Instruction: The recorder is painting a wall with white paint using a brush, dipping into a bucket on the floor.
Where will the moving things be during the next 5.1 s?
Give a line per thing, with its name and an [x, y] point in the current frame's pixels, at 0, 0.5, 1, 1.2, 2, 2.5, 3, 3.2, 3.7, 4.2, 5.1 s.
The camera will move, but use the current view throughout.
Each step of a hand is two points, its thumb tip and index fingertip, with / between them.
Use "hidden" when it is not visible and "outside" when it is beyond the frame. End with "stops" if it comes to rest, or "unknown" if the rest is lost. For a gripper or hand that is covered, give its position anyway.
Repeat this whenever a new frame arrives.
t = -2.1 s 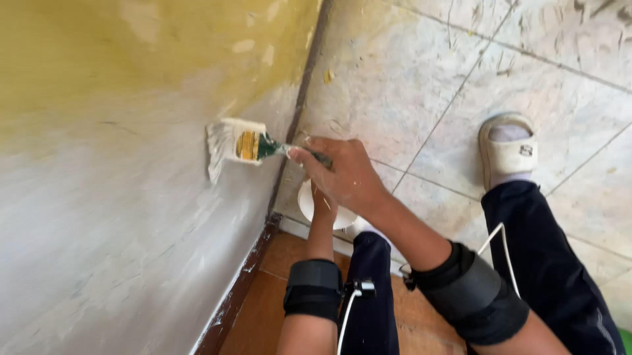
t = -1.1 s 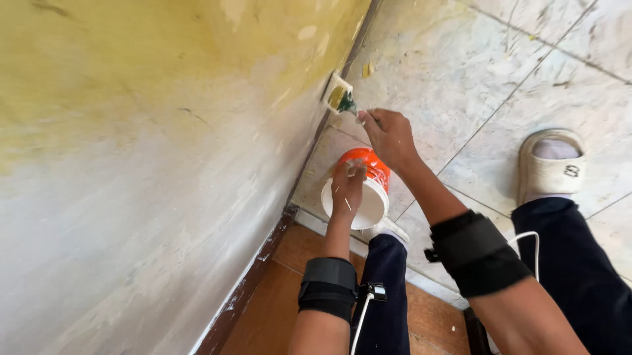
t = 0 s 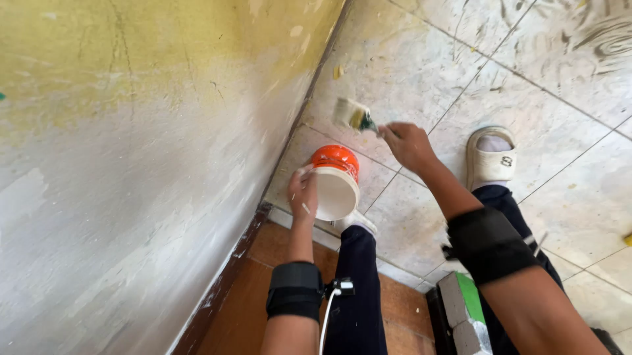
paintbrush with green handle: [361, 119] [375, 200] [361, 190] [358, 188] [350, 205] [380, 196] [386, 203] [401, 206] [409, 185] [318, 100] [316, 115]
orange paint bucket with white rim: [332, 184] [332, 184] [345, 188] [346, 186] [352, 180] [357, 182] [359, 189] stops
left hand: [313, 172]/[312, 165] [301, 196]/[301, 193] [324, 202]/[319, 191] [330, 198]/[327, 189] [330, 199]/[329, 187] [331, 205]/[330, 195] [331, 209]/[330, 199] [333, 209]/[331, 198] [325, 212]/[333, 207] [303, 180]/[306, 168] [288, 175]/[295, 167]
right hand: [382, 125]/[383, 131] [395, 204]/[399, 199] [377, 202]/[379, 197] [370, 198]/[372, 194] [360, 206]/[367, 206] [407, 194]/[412, 193] [406, 218]/[406, 211] [424, 221]/[426, 210] [441, 204]/[443, 201] [355, 117]/[359, 124] [349, 138]/[368, 150]

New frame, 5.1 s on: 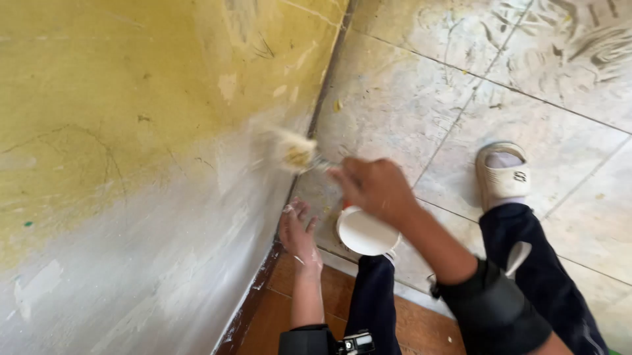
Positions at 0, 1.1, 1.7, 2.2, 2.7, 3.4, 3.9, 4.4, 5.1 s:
paintbrush with green handle: [301, 156] [323, 118] [300, 116] [326, 110] [337, 124] [314, 123] [325, 107] [324, 105] [273, 173]
left hand: [289, 208]/[296, 199] [324, 164]/[334, 162] [347, 166]/[349, 169] [369, 154]/[365, 153] [348, 177]/[346, 171] [324, 169]/[324, 164] [321, 171]/[320, 165] [328, 169]/[327, 164] [332, 172]/[342, 166]
right hand: [333, 174]/[354, 183] [338, 129]/[352, 146] [322, 127]/[332, 140] [339, 121]/[351, 129] [348, 137]/[358, 149] [331, 131]/[344, 142] [333, 118]/[345, 132] [335, 114]/[345, 129] [311, 174]/[326, 181]

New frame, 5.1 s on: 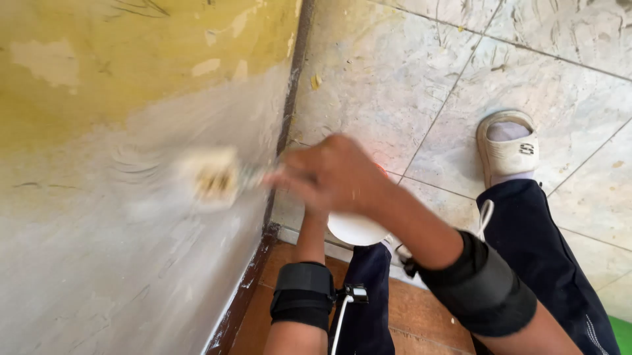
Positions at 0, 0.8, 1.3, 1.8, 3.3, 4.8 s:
paintbrush with green handle: [222, 180] outside [199, 165] hidden [286, 110] hidden
left hand: [315, 163]/[328, 155] [324, 188]/[322, 180] [323, 178]/[318, 163] [354, 224]/[346, 200] [340, 212]/[338, 201] outside
right hand: [270, 180]/[297, 183] outside [242, 188]/[293, 212] unknown

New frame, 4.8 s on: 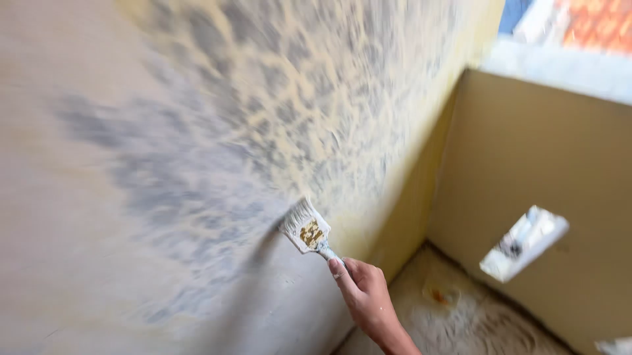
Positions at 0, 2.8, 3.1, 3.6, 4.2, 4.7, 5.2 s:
paintbrush with green handle: [313, 235] outside outside outside outside outside outside
left hand: [321, 334]/[316, 325] outside outside outside outside outside outside
right hand: [333, 263]/[348, 286] outside outside outside outside outside outside

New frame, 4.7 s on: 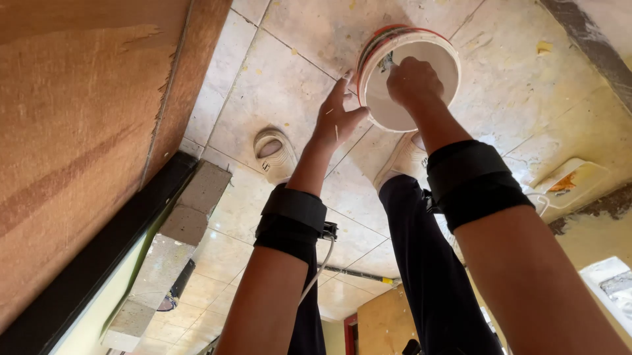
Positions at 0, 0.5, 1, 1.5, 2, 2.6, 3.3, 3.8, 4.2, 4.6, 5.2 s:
paintbrush with green handle: [387, 64] [378, 77] [411, 73] [386, 80] [418, 122] [429, 168] [450, 161] outside outside hidden hidden
left hand: [369, 113]/[350, 72] [380, 113]/[360, 61] [386, 120]/[369, 68] [378, 131]/[359, 72] [377, 163]/[352, 120] [396, 178]/[372, 134] [363, 187]/[337, 145] [320, 218]/[290, 160] unknown
right hand: [391, 69]/[401, 78] [385, 85]/[394, 89] [416, 97]/[417, 99] [392, 82]/[398, 92] [436, 144]/[438, 139] [441, 204]/[447, 185] [478, 191]/[458, 191] [624, 316]/[593, 301] outside unknown

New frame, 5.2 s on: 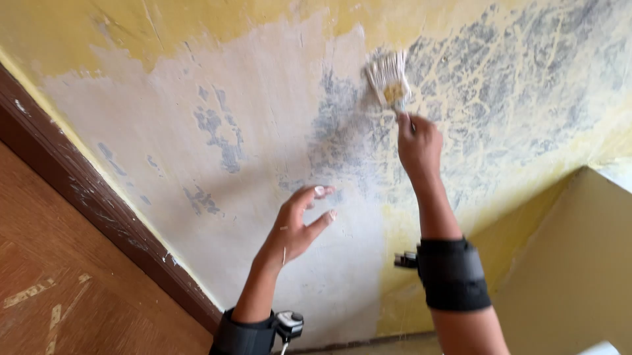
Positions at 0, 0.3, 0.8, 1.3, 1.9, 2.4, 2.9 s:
paintbrush with green handle: [394, 92] [403, 186] [400, 160] [392, 123] [400, 208] [410, 60] [400, 238]
left hand: [336, 216]/[333, 191] [339, 248]/[336, 228] [354, 233]/[352, 215] [350, 232]/[349, 216] [334, 247]/[333, 231] [343, 236]/[344, 220] [356, 248]/[357, 237]
right hand: [405, 118]/[403, 125] [413, 207]/[409, 211] [408, 176]/[401, 181] [404, 154]/[403, 160] [409, 225]/[412, 230] [423, 95]/[431, 106] [413, 246]/[419, 256]

